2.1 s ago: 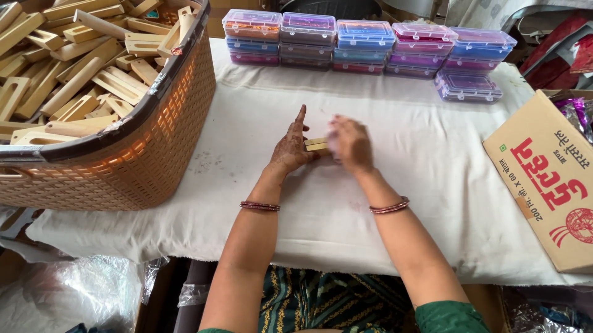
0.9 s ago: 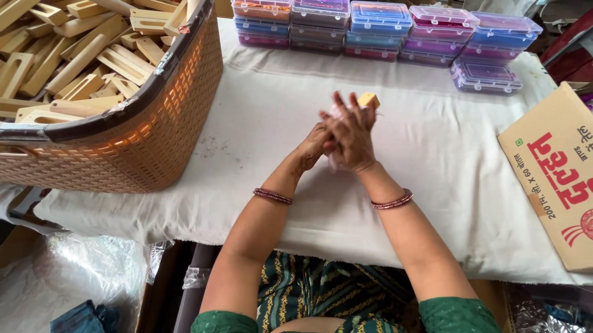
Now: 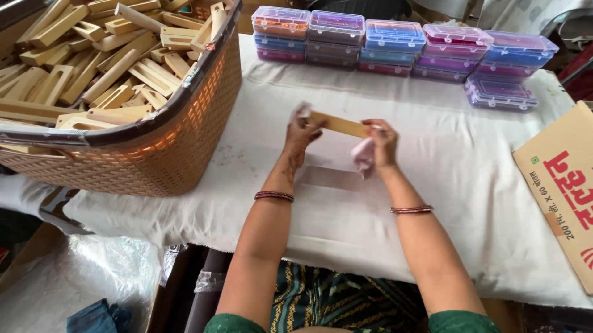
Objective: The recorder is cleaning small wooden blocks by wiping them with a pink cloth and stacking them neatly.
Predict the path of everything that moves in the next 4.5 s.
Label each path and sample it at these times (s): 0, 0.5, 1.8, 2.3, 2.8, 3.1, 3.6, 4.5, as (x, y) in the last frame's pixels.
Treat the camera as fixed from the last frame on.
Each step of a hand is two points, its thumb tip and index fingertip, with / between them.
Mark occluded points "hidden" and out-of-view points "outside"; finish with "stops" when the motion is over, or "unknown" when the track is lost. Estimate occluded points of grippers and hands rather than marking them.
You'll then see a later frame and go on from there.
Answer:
pair of wooden blocks: (338, 125) (359, 151) (357, 147) (357, 148) (352, 143) stops
pink cloth: (364, 155) (348, 138) (354, 138) (384, 154) (340, 148) (359, 145) (349, 152) (372, 150)
left hand: (324, 118)/(305, 103) (336, 159)/(335, 141) (336, 160)/(328, 140) (336, 161)/(327, 143) (327, 154)/(319, 140) (330, 156)/(321, 140) (328, 156)/(322, 140) (332, 160)/(326, 121)
right hand: (371, 127)/(363, 123) (340, 134)/(347, 116) (342, 132)/(342, 126) (399, 128)/(402, 124) (337, 142)/(336, 133) (355, 133)/(372, 121) (346, 135)/(354, 125) (367, 128)/(373, 137)

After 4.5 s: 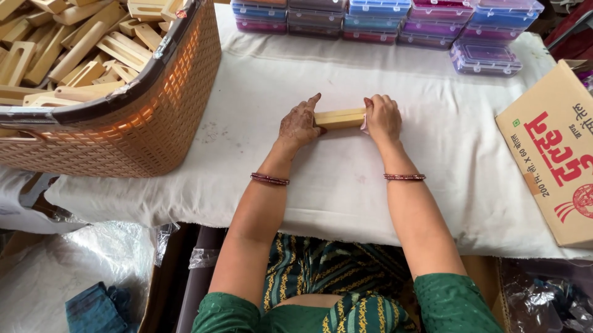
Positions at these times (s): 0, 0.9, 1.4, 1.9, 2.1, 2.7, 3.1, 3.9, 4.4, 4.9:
pair of wooden blocks: (343, 118) (343, 119) (344, 102) (332, 90) (342, 104) (338, 120) stops
pink cloth: (366, 121) (354, 106) (333, 101) (320, 107) (333, 110) (328, 138) (344, 120) (322, 108) (350, 104) (367, 108)
left hand: (326, 134)/(318, 92) (335, 123)/(336, 103) (321, 96)/(337, 99) (312, 92)/(337, 95) (324, 100)/(339, 100) (330, 139)/(325, 124) (319, 135)/(315, 110) (309, 131)/(307, 91) (312, 136)/(310, 91) (317, 131)/(309, 86)
right hand: (361, 99)/(367, 107) (345, 105)/(350, 108) (320, 130)/(316, 95) (310, 135)/(307, 92) (315, 137)/(303, 105) (321, 114)/(320, 107) (339, 100)/(341, 89) (310, 119)/(309, 95) (342, 101)/(346, 96) (361, 102)/(361, 105)

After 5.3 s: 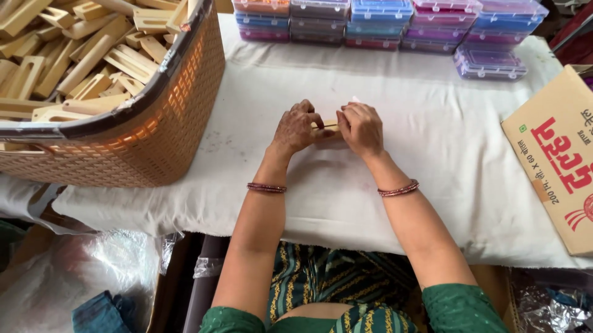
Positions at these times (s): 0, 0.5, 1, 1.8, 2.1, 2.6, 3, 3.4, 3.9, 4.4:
pair of wooden blocks: (334, 130) (339, 127) (340, 124) (331, 121) (335, 120) (327, 94) (339, 103) (327, 107) (341, 127) (305, 89)
pink cloth: (355, 103) (359, 105) (363, 107) (338, 99) (350, 114) (351, 85) (330, 92) (348, 90) (359, 90) (317, 132)
left hand: (332, 132)/(319, 126) (312, 96)/(277, 76) (323, 140)/(317, 89) (318, 135)/(305, 83) (316, 133)/(308, 82) (326, 105)/(321, 93) (318, 101)/(329, 103) (320, 103)/(328, 103) (339, 111)/(349, 114) (300, 88)/(298, 77)
right hand: (338, 111)/(343, 115) (348, 107)/(349, 105) (359, 108)/(356, 107) (326, 110)/(325, 100) (328, 114)/(334, 100) (339, 104)/(345, 80) (318, 126)/(314, 94) (340, 103)/(342, 91) (347, 98)/(370, 65) (308, 118)/(315, 94)

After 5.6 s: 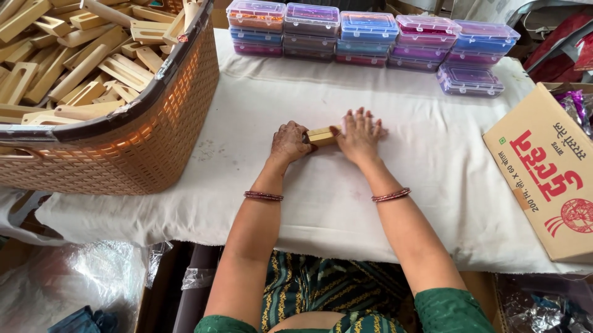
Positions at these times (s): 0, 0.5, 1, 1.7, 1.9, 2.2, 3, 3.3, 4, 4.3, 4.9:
pink cloth: (352, 126) (343, 136) (349, 134) (317, 134) (350, 117) (354, 106) (332, 114) (357, 128) (379, 135) (349, 119) (365, 116)
left hand: (314, 149)/(308, 132) (314, 149)/(304, 132) (308, 144)/(303, 132) (316, 149)/(306, 138) (315, 148)/(305, 133) (319, 149)/(307, 101) (314, 146)/(301, 101) (314, 151)/(304, 102) stops
right hand: (332, 123)/(351, 107) (350, 112)/(342, 133) (309, 137)/(309, 118) (319, 124)/(310, 131) (330, 126)/(333, 123) (348, 112)/(348, 102) (317, 123)/(317, 114) (337, 124)/(342, 117) (346, 124)/(351, 116) (320, 125)/(319, 113) (347, 115)/(352, 107)

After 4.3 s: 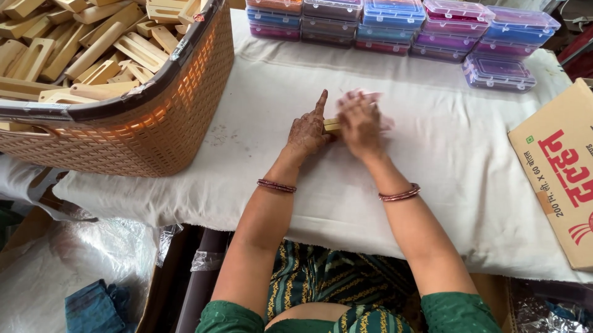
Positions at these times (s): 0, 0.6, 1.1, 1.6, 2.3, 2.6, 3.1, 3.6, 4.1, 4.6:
pair of wooden blocks: (348, 125) (353, 124) (353, 125) (355, 124) (351, 127) (350, 129) (317, 97) (351, 127) (346, 129) (330, 108)
pink cloth: (369, 109) (386, 107) (392, 130) (378, 136) (361, 124) (386, 129) (315, 123) (381, 109) (364, 102) (329, 119)
left hand: (330, 139)/(323, 89) (334, 141)/(327, 91) (335, 142)/(327, 91) (327, 135)/(323, 89) (324, 131)/(325, 88) (341, 138)/(347, 105) (304, 95)/(323, 100) (349, 120)/(353, 114) (332, 111)/(347, 109) (321, 102)/(331, 105)
right hand: (338, 114)/(338, 101) (367, 105)/(372, 97) (358, 112)/(367, 101) (330, 124)/(332, 111) (328, 127)/(326, 114) (358, 117)/(357, 110) (299, 161)/(295, 129) (395, 98)/(391, 83) (336, 129)/(334, 100) (309, 146)/(312, 129)

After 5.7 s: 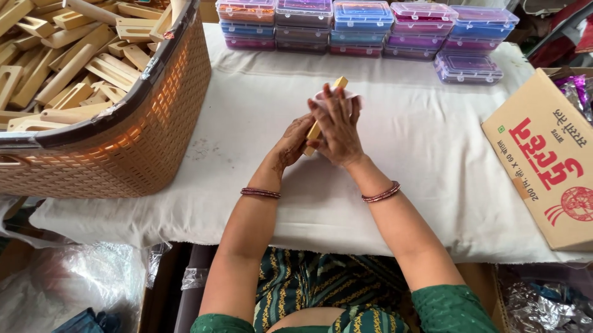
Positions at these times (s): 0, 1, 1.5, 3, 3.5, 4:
pair of wooden blocks: (325, 117) (329, 124) (331, 127) (333, 133) (335, 134) (330, 137)
pink cloth: (337, 102) (332, 110) (330, 113) (327, 120) (358, 126) (342, 130)
left hand: (313, 111)/(324, 109) (319, 136)/(325, 123) (319, 142)/(313, 126) (318, 154)/(300, 108) (320, 155)/(302, 107) (312, 151)/(297, 102)
right hand: (309, 142)/(310, 99) (320, 123)/(322, 108) (316, 113)/(323, 94) (318, 120)/(320, 112) (365, 114)/(366, 119) (311, 129)/(309, 116)

